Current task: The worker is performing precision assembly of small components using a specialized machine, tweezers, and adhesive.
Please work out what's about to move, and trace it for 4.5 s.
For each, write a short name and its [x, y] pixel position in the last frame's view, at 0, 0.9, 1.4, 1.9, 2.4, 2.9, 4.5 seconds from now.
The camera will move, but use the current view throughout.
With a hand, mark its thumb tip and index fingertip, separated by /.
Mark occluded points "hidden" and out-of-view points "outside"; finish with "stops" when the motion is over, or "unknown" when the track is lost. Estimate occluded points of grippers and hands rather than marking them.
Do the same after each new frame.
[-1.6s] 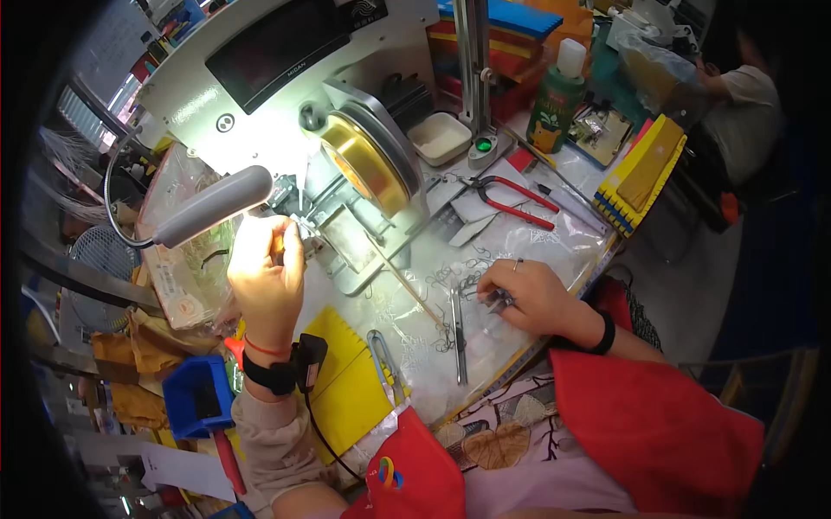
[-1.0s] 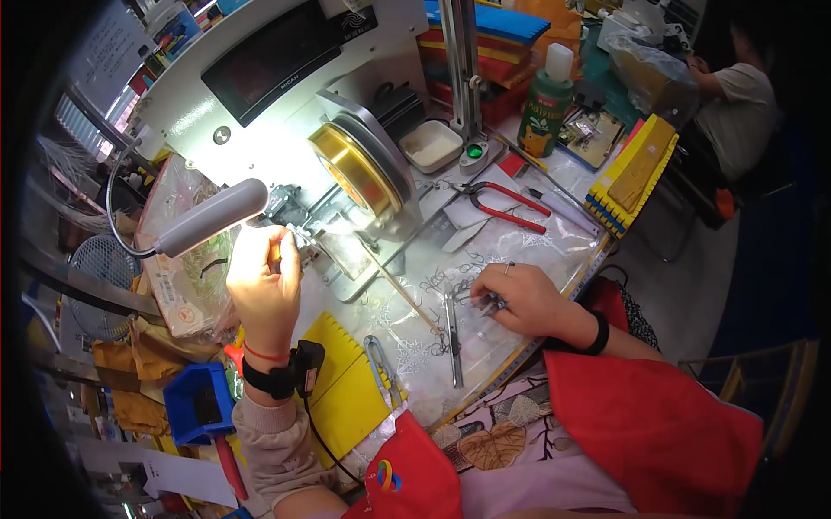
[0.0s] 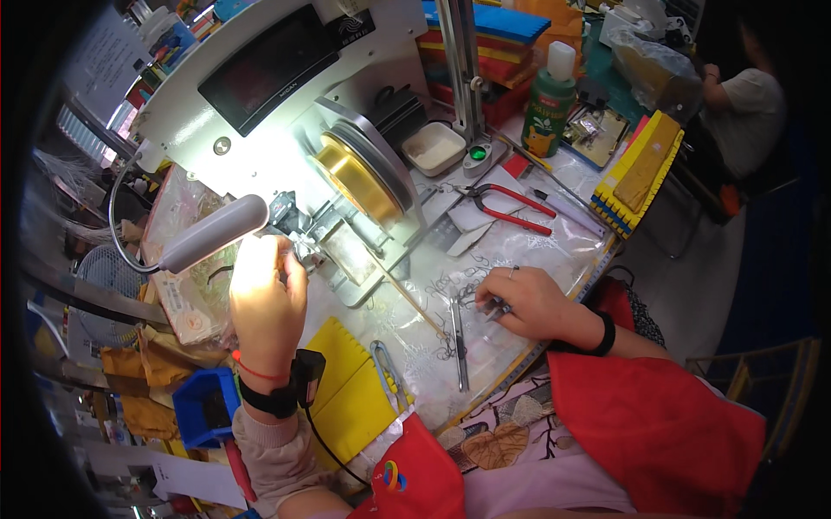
light blue thread snips: [496, 308] [505, 307] [377, 349] [331, 264] [332, 255] hidden hidden
left hand: [288, 257]/[286, 249] [249, 253]/[254, 247] [263, 246]/[255, 224] [289, 255]/[288, 243] [302, 257]/[299, 249] [177, 263]/[183, 273] [322, 272]/[322, 265]
right hand: [497, 312]/[488, 299] [497, 310]/[492, 302] [381, 357]/[387, 354] [322, 244]/[314, 280] [323, 241]/[324, 272] [324, 280]/[334, 284] [344, 272]/[345, 267]

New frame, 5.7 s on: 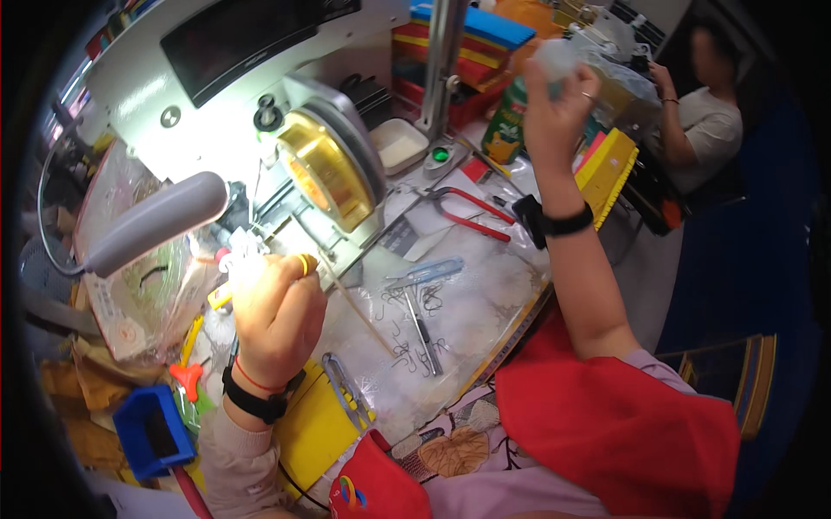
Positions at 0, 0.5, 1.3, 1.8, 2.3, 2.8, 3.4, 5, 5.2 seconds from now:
metal tweezers: [422, 331] [422, 331] [422, 331] [422, 331] [411, 300] [411, 287] [450, 299] [429, 315] [429, 315]
white squeeze bottle of glue: [556, 62] [392, 206] [608, 70] [552, 75] stops
left hand: [311, 286]/[311, 285] [303, 291]/[308, 284] [299, 292]/[305, 280] [317, 281]/[322, 271] [324, 285]/[322, 285] [320, 280]/[317, 275] [308, 280]/[307, 277] [384, 245]/[380, 246] [392, 250]/[388, 249]
right hand: [523, 66]/[540, 60] [348, 231]/[334, 226] [620, 54]/[607, 55] [459, 224]/[447, 205] [416, 314]/[398, 295] [360, 271]/[358, 262] [397, 300]/[400, 300] [411, 237]/[415, 234] [430, 254]/[425, 250]

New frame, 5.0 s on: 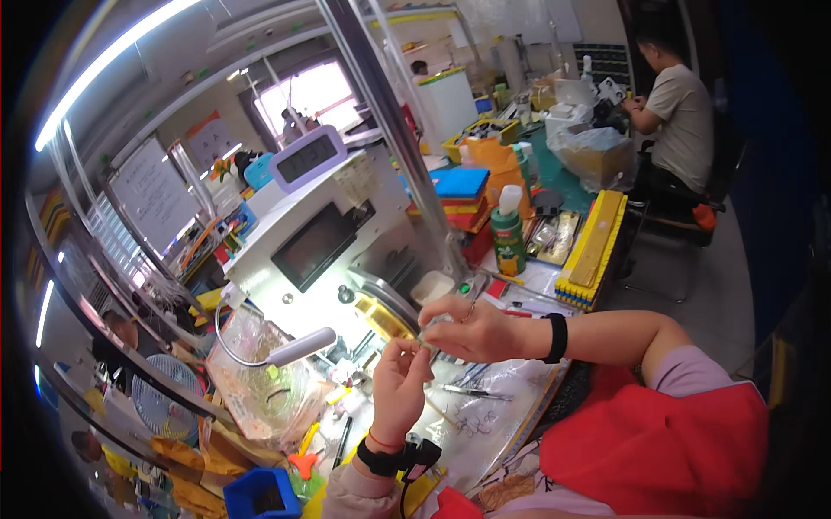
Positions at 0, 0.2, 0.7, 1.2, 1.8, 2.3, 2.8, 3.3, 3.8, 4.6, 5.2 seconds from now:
left hand: [424, 351]/[424, 353] [427, 352]/[427, 353] [422, 367]/[418, 359] [429, 369]/[433, 349] [462, 395]/[465, 393] [475, 404]/[472, 406] [517, 396]/[507, 394] [607, 325]/[613, 283] [580, 315]/[586, 280] [577, 312]/[585, 280] [537, 333]/[539, 316]
right hand: [437, 343]/[435, 340] [445, 348]/[436, 346] outside [342, 16]/[352, 16] [613, 311]/[615, 306] [494, 399]/[490, 396] [528, 398]/[537, 388] [662, 281]/[660, 279] [616, 213]/[617, 214] [615, 229]/[618, 225] [551, 340]/[548, 329]

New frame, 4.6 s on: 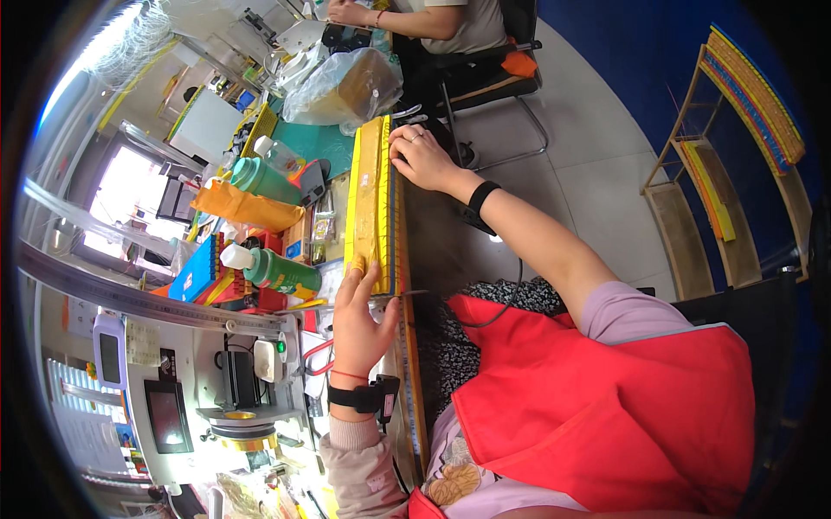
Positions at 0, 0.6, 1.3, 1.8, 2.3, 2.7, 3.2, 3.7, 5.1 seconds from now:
left hand: [389, 302]/[374, 266] [342, 384]/[328, 374] [321, 504]/[310, 499] [337, 479]/[319, 479] [345, 481]/[314, 478] [340, 489]/[316, 483] [328, 494]/[305, 487] [361, 474]/[345, 465] [261, 476]/[252, 474]
right hand: [395, 162]/[396, 154] [367, 372]/[357, 362] [312, 494]/[304, 486] unknown

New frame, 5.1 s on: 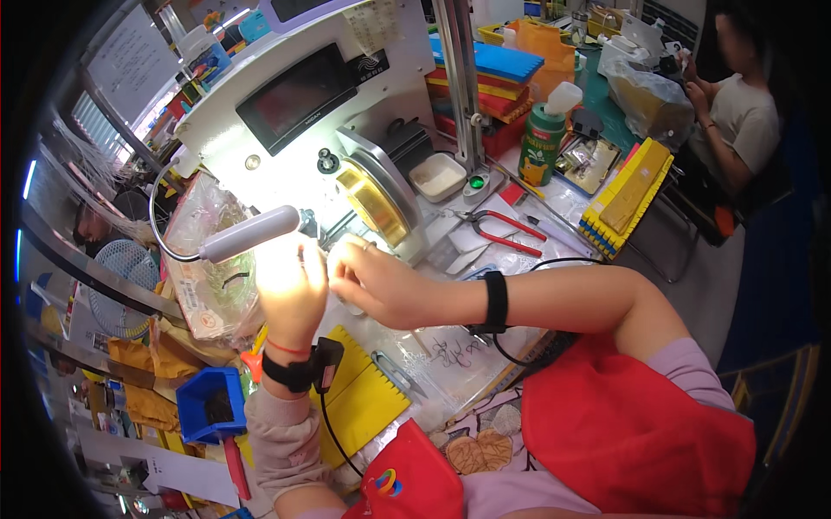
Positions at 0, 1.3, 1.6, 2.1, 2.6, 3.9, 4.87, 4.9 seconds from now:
left hand: [315, 250]/[308, 239] [326, 330]/[304, 314] [385, 272]/[359, 227] [373, 193]/[333, 161] [340, 272]/[334, 235] [308, 251]/[316, 243] [305, 184]/[316, 173] [305, 193]/[312, 181]
right hand: [338, 285]/[343, 275] [341, 263]/[342, 258] [446, 142]/[446, 139] [382, 176]/[364, 170] [389, 182]/[373, 182] [344, 265]/[343, 252] [339, 261]/[339, 264] [343, 264]/[343, 268]

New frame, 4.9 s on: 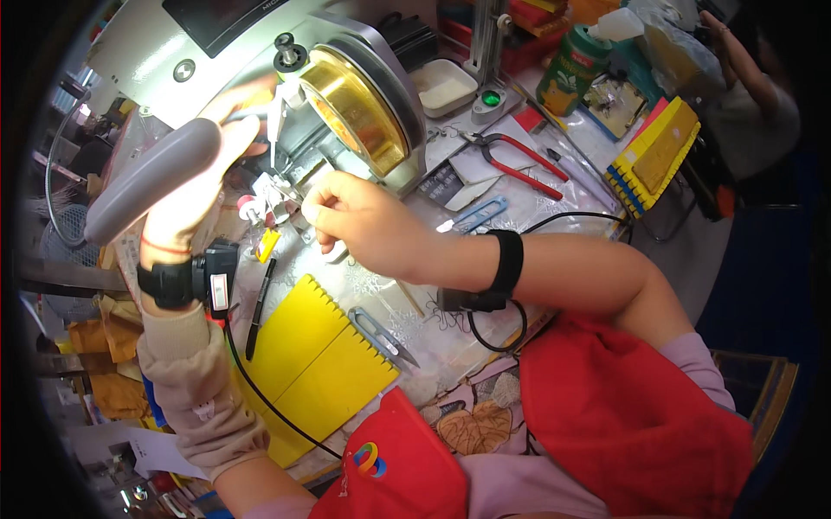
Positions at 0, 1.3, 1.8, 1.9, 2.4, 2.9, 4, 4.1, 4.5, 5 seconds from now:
light blue thread snips: [476, 215] [476, 215] [476, 215] [476, 215] [476, 215] hidden [492, 237] [488, 232] [487, 234] [490, 240]
long wooden swab stick: [410, 298] [394, 233] [354, 231] [400, 250] stops
left hand: [252, 110]/[266, 94] [196, 166]/[218, 143] [200, 163]/[221, 142] [206, 166]/[225, 148] [239, 226]/[247, 223] [277, 246]/[286, 242] [269, 194]/[265, 194] [266, 194]/[262, 194] stops
right hand: [306, 204]/[306, 209] [396, 265]/[380, 250] [392, 259]/[359, 246] [401, 290]/[383, 279] [522, 289]/[513, 277] [458, 232]/[452, 221] [506, 243]/[498, 235] [506, 247]/[495, 236] stops

